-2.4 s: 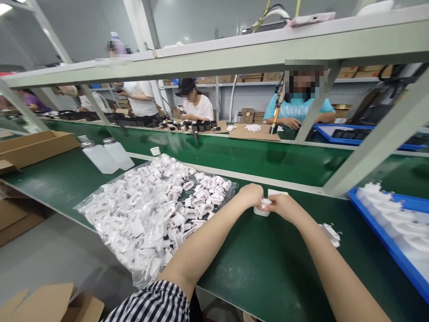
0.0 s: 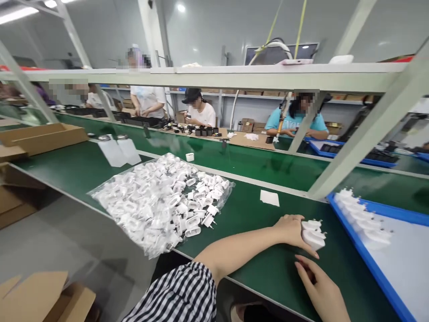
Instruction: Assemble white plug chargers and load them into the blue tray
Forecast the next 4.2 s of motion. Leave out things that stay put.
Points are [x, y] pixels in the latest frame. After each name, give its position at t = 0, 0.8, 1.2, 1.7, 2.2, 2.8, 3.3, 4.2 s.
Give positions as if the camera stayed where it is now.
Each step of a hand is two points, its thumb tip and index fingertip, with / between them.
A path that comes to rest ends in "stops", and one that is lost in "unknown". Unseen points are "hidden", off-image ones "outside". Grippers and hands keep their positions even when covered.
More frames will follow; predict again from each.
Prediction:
white charger body: [190, 157] [190, 157] [190, 157] [223, 158] [261, 200] [249, 198] [252, 197] [264, 214]
white pronged plug cap: hidden [223, 205] [238, 203] [238, 201] [267, 194] [254, 199] [255, 200] [259, 211]
left hand: [312, 251]/[303, 216] [225, 200]/[224, 202] [236, 179]/[233, 179] [218, 165]/[216, 161] [249, 205]/[251, 199] [251, 207]/[254, 200] [251, 204]/[249, 206] [256, 215]/[257, 214]
right hand: [296, 262]/[293, 258] [239, 208]/[235, 196] [240, 204]/[238, 202] [238, 203]/[238, 204] [264, 195]/[264, 194] [255, 203]/[253, 200] [255, 204]/[258, 207] [258, 217]/[259, 217]

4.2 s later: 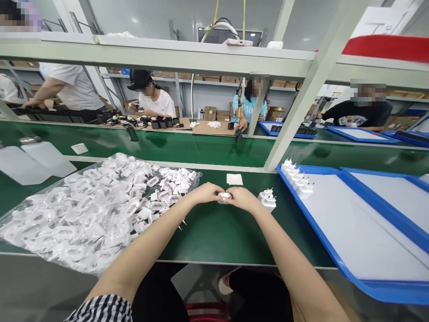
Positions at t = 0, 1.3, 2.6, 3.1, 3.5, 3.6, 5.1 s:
white plug charger: [268, 203] [270, 204] [321, 203] [321, 207] [316, 201] stops
white plug charger: [265, 196] [268, 196] [316, 197] [316, 200] [311, 194] stops
white charger body: [224, 199] [272, 213] [324, 212] stops
white pronged plug cap: [225, 195] [270, 208] [328, 207] stops
left hand: [223, 200]/[224, 198] [272, 223]/[271, 192] [331, 223]/[304, 194] [302, 215]/[281, 192] [201, 183]/[199, 181] [189, 184]/[188, 183] [177, 152]/[173, 149]
right hand: [225, 201]/[226, 200] [272, 225]/[271, 192] [335, 189]/[325, 187] [335, 190]/[316, 195] [412, 189]/[377, 185] [402, 183]/[363, 179] [231, 175]/[229, 177]

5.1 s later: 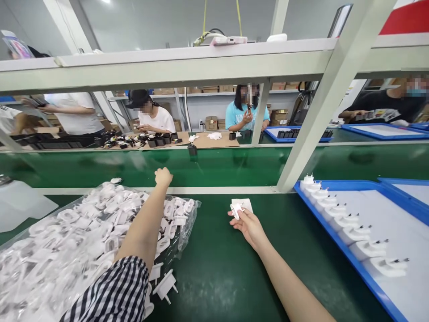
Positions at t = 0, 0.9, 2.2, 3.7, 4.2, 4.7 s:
white charger body: hidden [227, 224] [218, 236] hidden hidden hidden
white pronged plug cap: [237, 210] [243, 212] [231, 219] outside hidden hidden
white charger body with wires: hidden [102, 201] [102, 201] hidden [217, 244] [212, 242]
left hand: [172, 176]/[167, 172] [226, 223]/[228, 208] [228, 231]/[222, 231] unknown
right hand: [238, 209]/[235, 209] [241, 214]/[240, 209] [232, 225]/[234, 228] outside/[368, 309] unknown

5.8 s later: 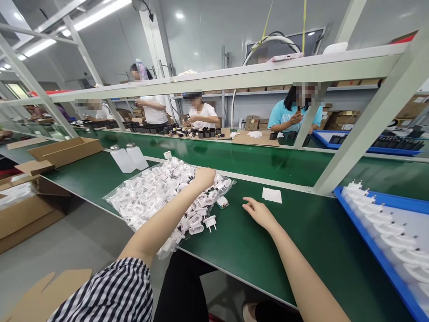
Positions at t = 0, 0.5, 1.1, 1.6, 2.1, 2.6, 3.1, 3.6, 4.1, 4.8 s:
white charger body: [168, 155] [168, 155] [168, 155] [168, 155] [194, 156] [204, 157] [254, 189] [248, 191] [241, 191] [239, 187]
white pronged plug cap: hidden [254, 198] [255, 199] [255, 199] [262, 197] [261, 198] [273, 193] [264, 195] [259, 199] [259, 199]
left hand: [213, 180]/[213, 176] [245, 193]/[245, 199] [223, 208]/[225, 198] [224, 208]/[227, 198] [202, 161]/[203, 160] [204, 159]/[201, 157] [256, 202]/[258, 194] [257, 208]/[257, 197] [256, 208]/[257, 196] [251, 207]/[254, 201]
right hand: [244, 204]/[240, 199] [249, 199]/[248, 192] [253, 199]/[250, 196] [254, 198]/[252, 197] [262, 191]/[258, 194] [258, 193]/[260, 193] [276, 186]/[277, 192] [264, 198]/[264, 196] [260, 200]/[258, 199] [259, 203]/[263, 206]

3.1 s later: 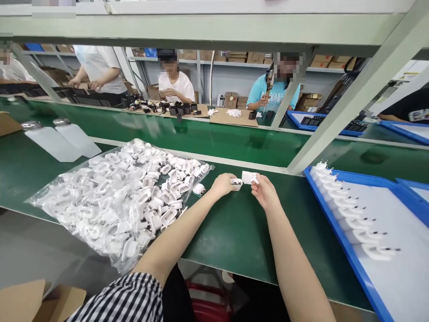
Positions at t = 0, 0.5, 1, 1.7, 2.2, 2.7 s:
white charger body: [236, 184] [223, 188] [211, 191] [208, 181] [218, 232] hidden
white pronged plug cap: [253, 180] [244, 182] [239, 186] [239, 186] [241, 198] [310, 255]
left hand: [236, 189]/[237, 180] [236, 196]/[237, 184] [236, 195]/[237, 183] [231, 196]/[234, 188] [234, 207]/[237, 202] [248, 237]/[248, 230]
right hand: [257, 172]/[257, 178] [244, 186]/[244, 183] [240, 188]/[238, 187] [239, 190]/[243, 193] [243, 204]/[241, 202] [305, 261]/[302, 243]

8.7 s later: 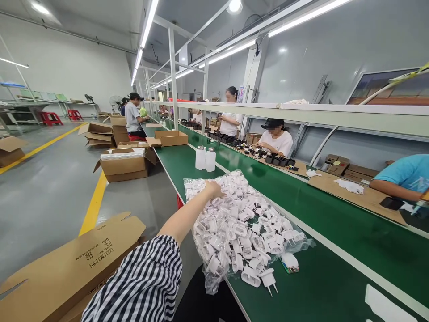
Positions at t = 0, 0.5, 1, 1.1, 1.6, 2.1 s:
left hand: [227, 195]/[220, 187] [227, 184]/[223, 176] [210, 237]/[201, 255] [212, 235]/[200, 248] [220, 212]/[215, 221] [256, 300]/[257, 274]

